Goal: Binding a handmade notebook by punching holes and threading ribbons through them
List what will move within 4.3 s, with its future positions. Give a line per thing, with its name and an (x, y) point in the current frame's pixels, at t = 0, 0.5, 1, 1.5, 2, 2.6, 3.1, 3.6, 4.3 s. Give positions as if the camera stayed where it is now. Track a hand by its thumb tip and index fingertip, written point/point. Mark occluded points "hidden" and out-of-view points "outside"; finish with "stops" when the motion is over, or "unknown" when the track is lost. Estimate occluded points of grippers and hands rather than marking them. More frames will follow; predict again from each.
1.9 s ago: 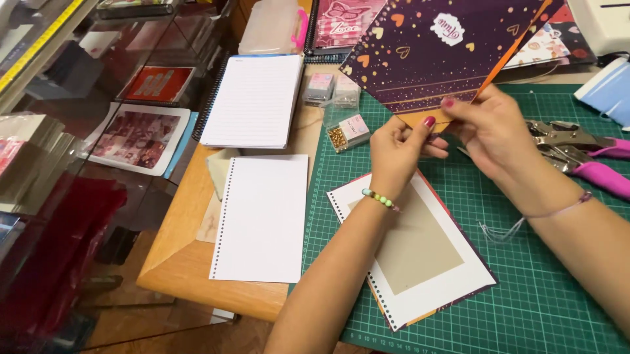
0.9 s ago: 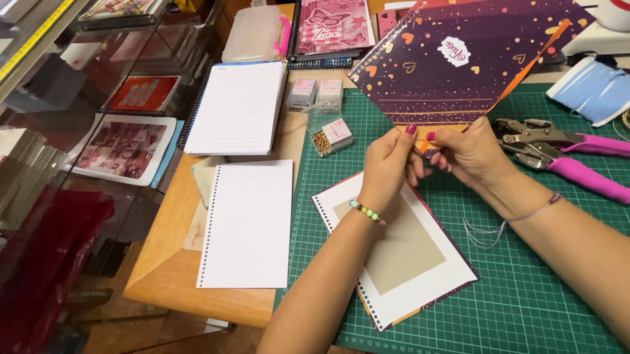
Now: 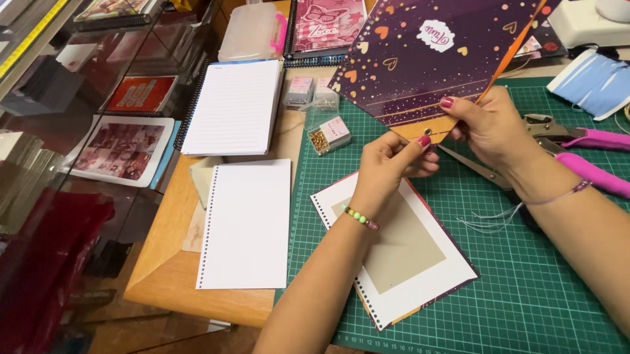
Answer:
purple notebook cover with orange elastic: (438, 44) (437, 41) (426, 47) (367, 53) (356, 63) (343, 63) (296, 61) (295, 65) (288, 91)
pink-handled eyelet punch pliers: (561, 146) (561, 146) (561, 146) (561, 146) (552, 142) (528, 135) (472, 127) (445, 131) (457, 133)
left hand: (423, 141)/(421, 149) (426, 140)/(422, 153) (414, 133)/(409, 132) (389, 130)/(391, 125) (381, 127)/(386, 124) (376, 130)/(364, 118) (365, 127)/(365, 125) (369, 129)/(375, 126) (372, 139)/(364, 109)
right hand: (442, 101)/(458, 122) (440, 95)/(448, 126) (435, 105)/(436, 116) (467, 138)/(472, 111) (518, 162)/(564, 128) (534, 130)/(525, 95) (449, 146)/(471, 114) (436, 149)/(451, 109) (450, 140)/(476, 100)

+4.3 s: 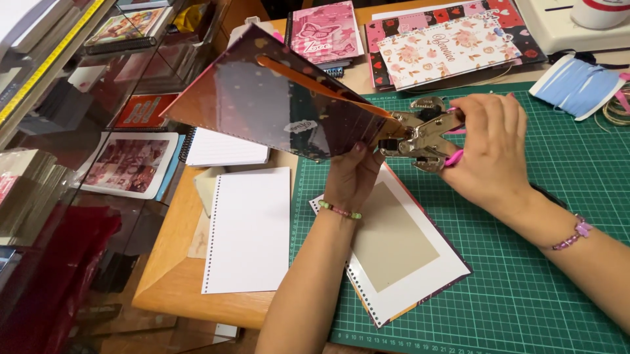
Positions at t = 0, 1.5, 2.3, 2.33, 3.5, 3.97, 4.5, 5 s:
purple notebook cover with orange elastic: (285, 103) (295, 114) (270, 74) (268, 74) (274, 73) (252, 87) (281, 222) (293, 182)
pink-handled eyelet punch pliers: (438, 136) (444, 134) (395, 132) (392, 131) (402, 124) (398, 117) (399, 139) (410, 116)
left hand: (366, 145)/(357, 118) (394, 147)/(382, 114) (448, 147)/(403, 131) (447, 147)/(402, 132) (357, 122)/(350, 111) (348, 132)/(338, 110) (337, 216)/(335, 168) (342, 147)/(348, 128)
right hand: (438, 144)/(459, 106) (439, 131)/(460, 127) (392, 150)/(410, 145) (391, 151)/(408, 145) (407, 144)/(413, 107) (409, 124)/(429, 87) (424, 114)/(437, 93) (426, 123)/(436, 88)

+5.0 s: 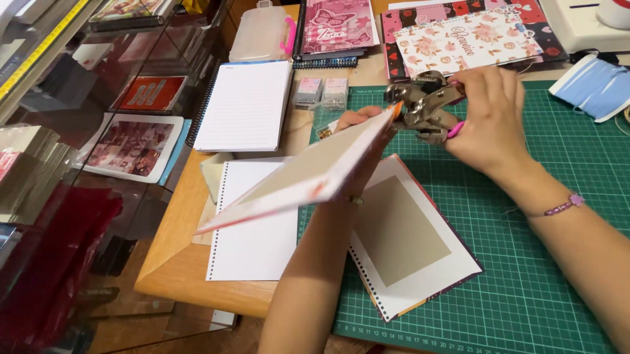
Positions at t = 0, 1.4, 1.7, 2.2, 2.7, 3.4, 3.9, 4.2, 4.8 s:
purple notebook cover with orange elastic: (305, 172) (283, 194) (286, 152) (288, 55) (289, 56) (317, 57) (339, 56) (348, 49) (403, 25)
pink-handled eyelet punch pliers: (438, 108) (437, 128) (447, 128) (420, 124) (410, 123) (444, 117) (466, 124) (474, 117) (459, 115)
left hand: (357, 139)/(365, 119) (339, 158)/(352, 150) (366, 135)/(369, 141) (481, 158)/(445, 124) (464, 137)/(427, 123) (379, 110)/(378, 101) (393, 116)/(393, 109) (416, 122)/(412, 110) (438, 131)/(440, 117)
right hand: (445, 118)/(458, 82) (463, 97)/(464, 90) (448, 102)/(470, 112) (408, 141)/(433, 135) (400, 146)/(416, 144) (431, 138)/(455, 135) (452, 149)/(460, 131) (465, 141)/(481, 139) (432, 129)/(443, 136)

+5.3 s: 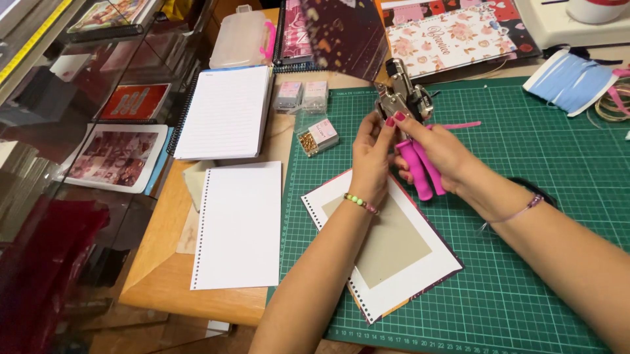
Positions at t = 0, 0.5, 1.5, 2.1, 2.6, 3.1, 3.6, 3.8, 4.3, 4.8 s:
purple notebook cover with orange elastic: (345, 31) (348, 31) (307, 59) (379, 59) (352, 61) (458, 102) (408, 132) (416, 141) (415, 140) (401, 118)
pink-handled eyelet punch pliers: (408, 128) (414, 128) (502, 115) (528, 136) (564, 155) stops
left hand: (391, 121)/(387, 113) (394, 122)/(390, 113) (338, 112)/(328, 99) (381, 127)/(378, 112) (370, 125)/(370, 123) (369, 130)/(388, 111) (340, 117)/(335, 134) (348, 121)/(347, 127) (344, 121)/(332, 147) (311, 117)/(332, 120)
right hand: (393, 118)/(396, 146) (396, 119)/(401, 149) (479, 145)/(513, 97) (489, 123)/(480, 106) (435, 127)/(440, 139) (579, 25)/(488, 50) (464, 124)/(451, 103) (475, 94)/(472, 89) (484, 83)/(484, 91) (473, 119)/(463, 88)

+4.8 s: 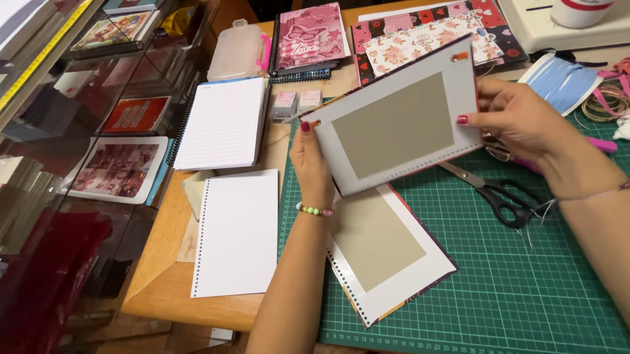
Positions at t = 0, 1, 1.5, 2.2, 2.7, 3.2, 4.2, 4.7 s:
purple notebook cover with orange elastic: (392, 123) (397, 112) (407, 136) (388, 157) (374, 118) (368, 150) (377, 153) (400, 162)
purple Maia cover with white and grey inside: (379, 243) (379, 243) (379, 243) (379, 243) (379, 243) (386, 254) (450, 134) (463, 146)
left hand: (304, 125)/(325, 127) (341, 136)/(310, 101) (345, 143)/(333, 105) (325, 138)/(312, 120) (321, 128)/(326, 124) (325, 142)/(334, 135) (330, 130)/(329, 119) (351, 138)/(353, 127)
right hand: (462, 123)/(451, 93) (474, 108)/(499, 47) (473, 96)/(472, 87) (448, 163)/(425, 127) (478, 102)/(460, 102) (401, 141)/(393, 126) (491, 57)/(493, 52) (461, 61)/(454, 67)

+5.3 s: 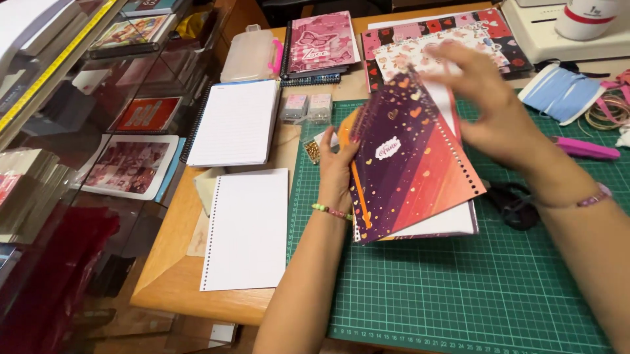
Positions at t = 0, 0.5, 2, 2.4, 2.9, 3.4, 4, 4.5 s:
purple notebook cover with orange elastic: (404, 159) (364, 135) hidden hidden hidden hidden hidden hidden
purple Maia cover with white and grey inside: (438, 162) (455, 82) (441, 60) (450, 61) (440, 64) stops
left hand: (359, 141)/(332, 127) (304, 132)/(309, 119) (383, 151)/(389, 146) (398, 160)/(405, 161) (386, 159)/(393, 164) (398, 175)/(395, 180) (397, 175)/(389, 187) (396, 176)/(390, 186)
right hand: (429, 116)/(421, 77) (503, 59)/(506, 47) (424, 77)/(413, 79) (442, 88)/(414, 73) (393, 133)/(387, 111) (354, 96)/(353, 85) (341, 68)/(322, 52) (342, 64)/(324, 52)

